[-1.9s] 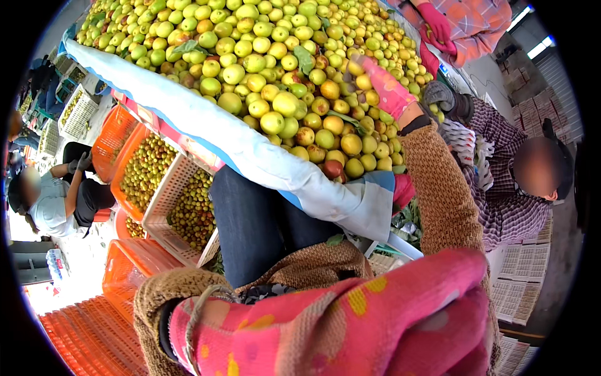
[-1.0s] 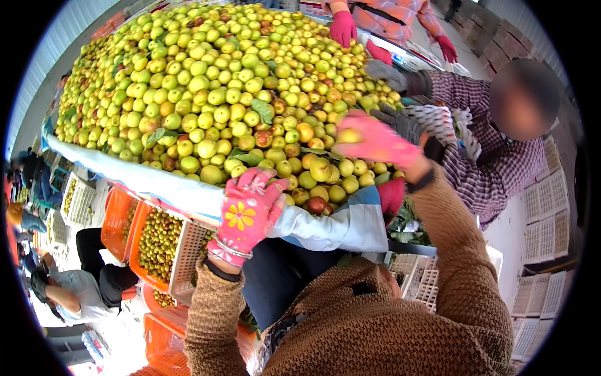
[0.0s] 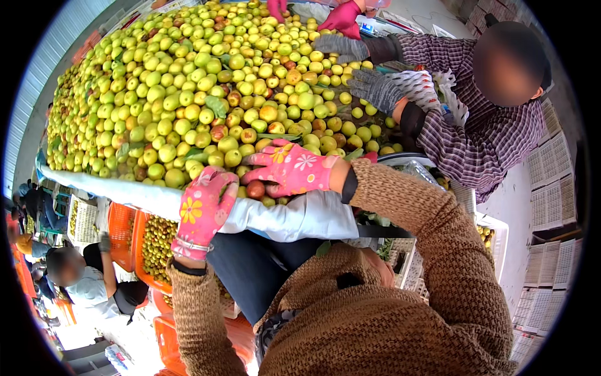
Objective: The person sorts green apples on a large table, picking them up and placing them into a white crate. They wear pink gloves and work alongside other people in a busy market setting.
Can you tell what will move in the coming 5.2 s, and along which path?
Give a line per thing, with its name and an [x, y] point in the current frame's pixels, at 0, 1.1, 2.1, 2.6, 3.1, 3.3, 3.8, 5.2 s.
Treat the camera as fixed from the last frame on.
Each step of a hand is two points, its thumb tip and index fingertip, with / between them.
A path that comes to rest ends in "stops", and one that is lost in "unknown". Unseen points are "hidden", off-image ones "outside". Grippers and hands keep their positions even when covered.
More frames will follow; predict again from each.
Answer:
long green leaf: [277, 137] [398, 210] hidden hidden hidden hidden hidden hidden
red-blotched yellow apple: hidden hidden hidden [320, 121] [320, 121] [320, 121] [352, 110] hidden
left hand: [234, 186]/[234, 178] [230, 178]/[230, 168] [255, 188]/[249, 163] [248, 131]/[245, 106] [231, 170]/[221, 140] [245, 175]/[242, 147] [299, 169]/[290, 142] [217, 171]/[217, 154]
right hand: [269, 192]/[248, 180] [411, 171]/[388, 174] [333, 140]/[325, 125] [341, 140]/[337, 116] [338, 154]/[330, 116] [337, 146]/[332, 111] [356, 96]/[336, 93] [275, 104]/[278, 98]

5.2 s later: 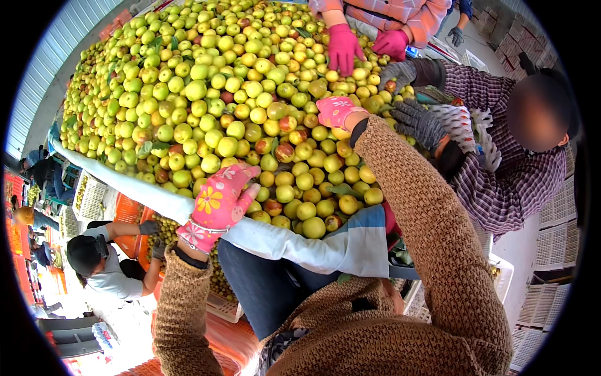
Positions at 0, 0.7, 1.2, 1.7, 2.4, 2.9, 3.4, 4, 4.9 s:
handful of yellow apples with a leaf: hidden hidden hidden hidden [366, 116] [289, 62] [296, 105] [337, 155] [389, 176]
left hand: [254, 190]/[256, 171] [297, 174]/[302, 146] [263, 182]/[265, 176] [264, 178]/[264, 172] [266, 178]/[266, 174] [259, 164]/[263, 152] [261, 129]/[257, 127] [288, 141]/[291, 126] [295, 100]/[297, 92]
right hand: [318, 119]/[321, 113] [335, 157]/[330, 143] [335, 96]/[328, 92] [348, 106]/[347, 90] [372, 103]/[364, 100] [282, 70]/[282, 64] [293, 116]/[287, 105] [333, 139]/[318, 134] [408, 158]/[374, 164]

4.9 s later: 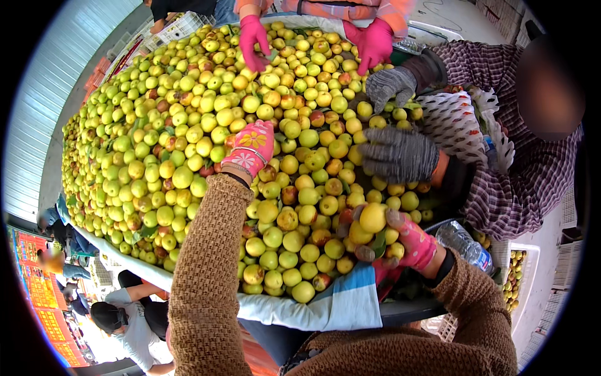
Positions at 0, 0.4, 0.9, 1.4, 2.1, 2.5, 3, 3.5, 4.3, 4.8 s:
handful of yellow apples: hidden hidden hidden hidden hidden hidden hidden [316, 134] [317, 103] [273, 141]
left hand: [267, 139]/[268, 128] [282, 133]/[279, 124] [356, 204]/[353, 173] [515, 323]/[535, 306] [240, 266]/[236, 251] [239, 268]/[237, 257] stops
right hand: [392, 207]/[355, 216] [389, 212]/[352, 226] [383, 198]/[353, 212] [536, 277]/[532, 261] [440, 196]/[429, 184] [247, 167]/[245, 144] [251, 201]/[243, 185] [303, 131]/[304, 129] [322, 71]/[297, 82] [276, 157]/[273, 137]

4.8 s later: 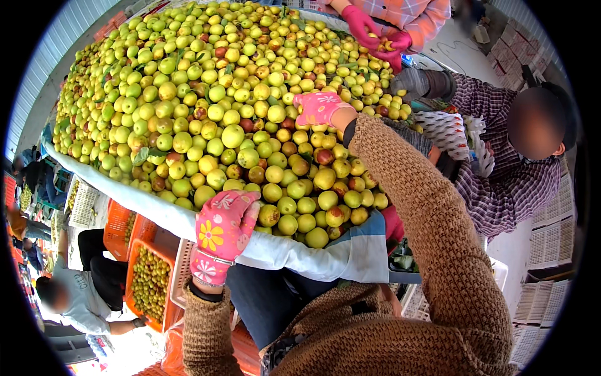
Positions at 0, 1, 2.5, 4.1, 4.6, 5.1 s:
handful of yellow apples: [300, 110] [315, 111] [416, 204] hidden hidden hidden
left hand: [255, 206]/[255, 196] [251, 136]/[251, 121] [260, 162]/[254, 155] [224, 252]/[224, 233] [217, 174]/[218, 163] [215, 169]/[207, 163]
right hand: [301, 123]/[299, 108] [311, 115]/[307, 106] [430, 190]/[393, 190] [311, 166]/[304, 161] [256, 221]/[239, 209] [237, 173]/[234, 169]

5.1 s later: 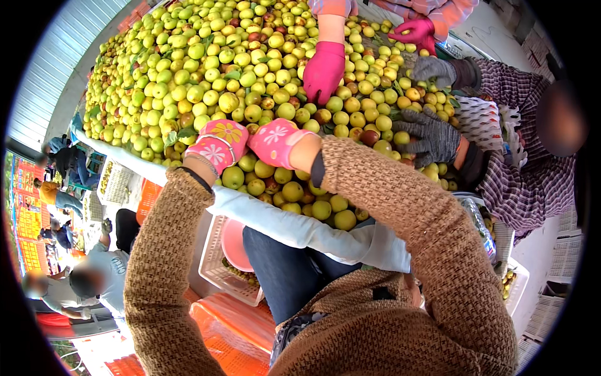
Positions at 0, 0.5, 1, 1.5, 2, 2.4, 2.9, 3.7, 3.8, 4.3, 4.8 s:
handful of red-yellow apples: hidden hidden hidden hidden hidden hidden hidden [336, 181] [339, 179] [383, 163] hidden
left hand: [243, 147]/[235, 142] [254, 160]/[251, 148] [299, 154]/[290, 127] [522, 263]/[538, 236] [389, 220]/[404, 199] [253, 189]/[252, 182] [292, 197]/[293, 179] [303, 202]/[300, 176] [305, 202]/[302, 177] [307, 199]/[310, 175] [341, 192]/[354, 163]
right hand: [265, 151]/[261, 147] [297, 175]/[292, 161] [334, 154]/[305, 147] [529, 249]/[521, 227] [514, 288]/[515, 279] [377, 209]/[363, 199] [340, 162]/[333, 150] [341, 188]/[330, 173] [344, 189]/[332, 172] [381, 168]/[373, 162] [382, 180]/[380, 164]

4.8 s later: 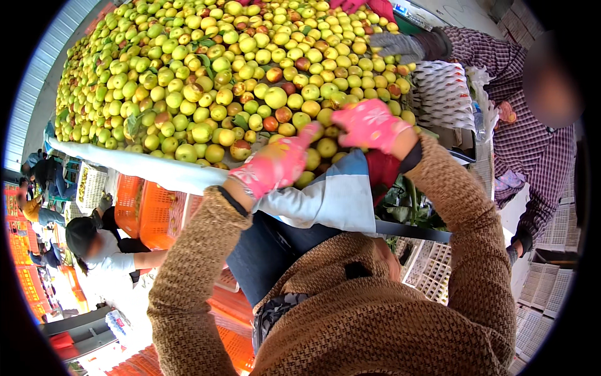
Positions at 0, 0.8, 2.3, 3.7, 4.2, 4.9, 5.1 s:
handful of red-yellow apples: hidden hidden [359, 108] [356, 116] [522, 268] hidden hidden
small yellowish apple: hidden hidden hidden [265, 86] [526, 262] hidden hidden
left hand: [301, 158]/[312, 128] [232, 103]/[236, 87] [299, 104]/[298, 94] [266, 90]/[268, 82] [518, 285]/[523, 271] [315, 260]/[330, 239] [273, 261]/[288, 238]
right hand: [344, 143]/[341, 127] [273, 143]/[266, 131] [360, 83]/[346, 84] [364, 87]/[341, 96] [535, 263]/[538, 247] [320, 158]/[309, 142] [297, 151]/[286, 134]

